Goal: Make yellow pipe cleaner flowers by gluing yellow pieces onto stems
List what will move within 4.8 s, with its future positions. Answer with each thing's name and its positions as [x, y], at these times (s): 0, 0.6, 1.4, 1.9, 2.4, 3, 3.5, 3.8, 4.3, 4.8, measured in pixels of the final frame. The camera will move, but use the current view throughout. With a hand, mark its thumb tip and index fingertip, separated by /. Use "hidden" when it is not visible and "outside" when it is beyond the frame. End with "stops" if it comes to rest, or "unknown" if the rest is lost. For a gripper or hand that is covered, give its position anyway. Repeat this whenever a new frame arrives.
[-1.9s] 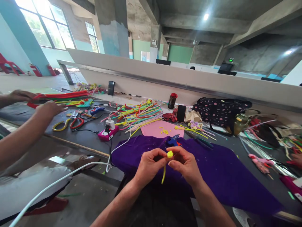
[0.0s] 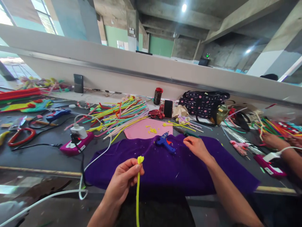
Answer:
yellow pipe cleaner flower with stem: [138, 186] [141, 188] [152, 181] [152, 181] [157, 181] [157, 177] [156, 179] [155, 181] [155, 180] [149, 170]
blue hot glue gun: [165, 142] [163, 141] [172, 134] [171, 133] [162, 137] [162, 140] [161, 140] [159, 141] [160, 141] [174, 134]
left hand: [142, 165]/[140, 167] [145, 163]/[142, 167] [156, 159]/[154, 161] [155, 157]/[154, 159] [165, 165]/[166, 169] [164, 162]/[165, 166] [163, 163]/[166, 165] [163, 163]/[166, 165] [164, 164]/[166, 166] [149, 152]/[150, 155]
right hand: [185, 142]/[183, 143] [165, 149]/[168, 145] [175, 138]/[167, 137] [173, 136]/[167, 134] [164, 138]/[157, 143] [162, 140]/[159, 145] [162, 141]/[157, 146] [162, 142]/[156, 147] [162, 141]/[156, 147] [174, 136]/[172, 138]

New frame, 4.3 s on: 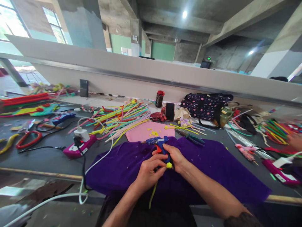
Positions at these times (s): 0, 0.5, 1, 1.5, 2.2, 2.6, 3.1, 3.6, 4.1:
yellow pipe cleaner flower with stem: [156, 185] [150, 174] [138, 189] [118, 219] [123, 212] [118, 210] [142, 170] stops
blue hot glue gun: [160, 144] [175, 137] [174, 146] [169, 148] stops
left hand: [165, 168]/[167, 170] [150, 156]/[150, 158] [142, 158]/[144, 161] [140, 175]/[142, 179] [140, 177]/[144, 177] [137, 173]/[138, 176] [138, 172]/[140, 174] stops
right hand: [163, 144]/[157, 150] [175, 139]/[173, 141] [178, 147]/[179, 146] [140, 183]/[134, 163] [138, 177]/[138, 174] [145, 174]/[140, 157] [141, 166]/[139, 169] [142, 167]/[141, 170] [144, 161]/[140, 167]

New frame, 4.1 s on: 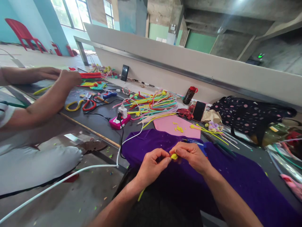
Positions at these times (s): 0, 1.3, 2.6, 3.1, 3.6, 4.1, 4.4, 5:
yellow pipe cleaner flower with stem: [174, 156] [153, 179] [158, 170] [157, 178] [159, 174] [153, 181] stops
left hand: [170, 159]/[170, 161] [173, 160]/[172, 162] [163, 149]/[166, 152] [168, 155]/[168, 159] [172, 155]/[174, 159] [170, 154]/[170, 159] [171, 155]/[171, 161] [173, 157]/[172, 163]
right hand: [177, 150]/[172, 154] [174, 153]/[173, 150] [178, 145]/[180, 153] [175, 157]/[172, 142] [175, 155]/[174, 150] [176, 160]/[171, 147] [175, 159]/[171, 149] [174, 158]/[172, 157]

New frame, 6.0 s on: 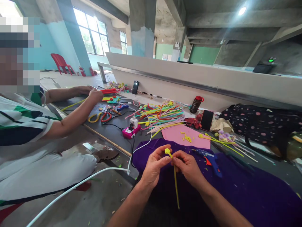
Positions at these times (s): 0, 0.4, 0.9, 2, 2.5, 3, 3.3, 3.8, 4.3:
yellow pipe cleaner flower with stem: [175, 175] [177, 184] [176, 180] [179, 174] [180, 172] [188, 167] [190, 165] [192, 164] [200, 168]
left hand: [170, 159]/[169, 147] [172, 158]/[174, 154] [174, 160]/[173, 156] [176, 161]/[176, 162] [177, 171]/[179, 166] [180, 170]/[184, 167] [189, 182]/[191, 184] [193, 137]/[195, 140] [194, 139]/[192, 140]
right hand: [173, 159]/[173, 162] [174, 159]/[174, 166] [176, 155]/[176, 161] [180, 151]/[179, 157] [183, 150]/[182, 155] [192, 143]/[191, 147] [194, 143]/[193, 147] [197, 141]/[195, 145] [194, 142]/[193, 148]

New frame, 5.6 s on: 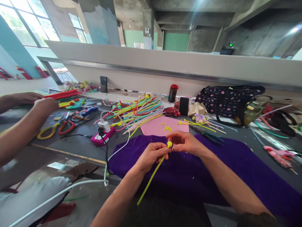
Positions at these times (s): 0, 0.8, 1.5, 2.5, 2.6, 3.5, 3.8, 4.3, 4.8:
yellow pipe cleaner flower with stem: [154, 173] [159, 178] [162, 175] [155, 180] [149, 180] [147, 179] [148, 181] [148, 179] [154, 177]
left hand: [169, 149]/[170, 153] [172, 153]/[173, 158] [169, 154]/[167, 158] [168, 153]/[166, 157] [167, 152]/[166, 156] [168, 154]/[167, 158] [170, 155]/[169, 159] [165, 151]/[164, 156] [162, 149]/[162, 150]
right hand: [173, 150]/[168, 138] [174, 153]/[170, 152] [176, 149]/[170, 141] [173, 156]/[168, 145] [173, 154]/[168, 143] [177, 144]/[171, 139] [172, 149]/[172, 151] [179, 132]/[181, 140] [172, 145]/[176, 149]

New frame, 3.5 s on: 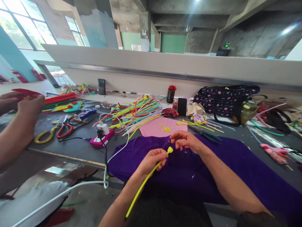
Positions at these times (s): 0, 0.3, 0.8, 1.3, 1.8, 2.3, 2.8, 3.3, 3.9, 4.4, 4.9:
yellow pipe cleaner flower with stem: [146, 180] [148, 181] [148, 180] [154, 178] [152, 171] [154, 168] [170, 176] [177, 176] [172, 171] stops
left hand: [167, 154]/[166, 159] [169, 155]/[168, 159] [164, 152]/[163, 157] [161, 149]/[161, 151] [160, 148]/[161, 152] [156, 146]/[156, 144] [163, 147]/[165, 147] [163, 159]/[164, 157] [166, 152]/[165, 151] stops
right hand: [175, 144]/[170, 139] [170, 149]/[171, 151] [178, 132]/[180, 140] [171, 145]/[175, 150] [166, 157]/[167, 159] [165, 153]/[165, 159] [166, 154]/[166, 155] [167, 164]/[167, 167] [169, 156]/[170, 153] [167, 160]/[167, 162] [167, 159]/[169, 161]

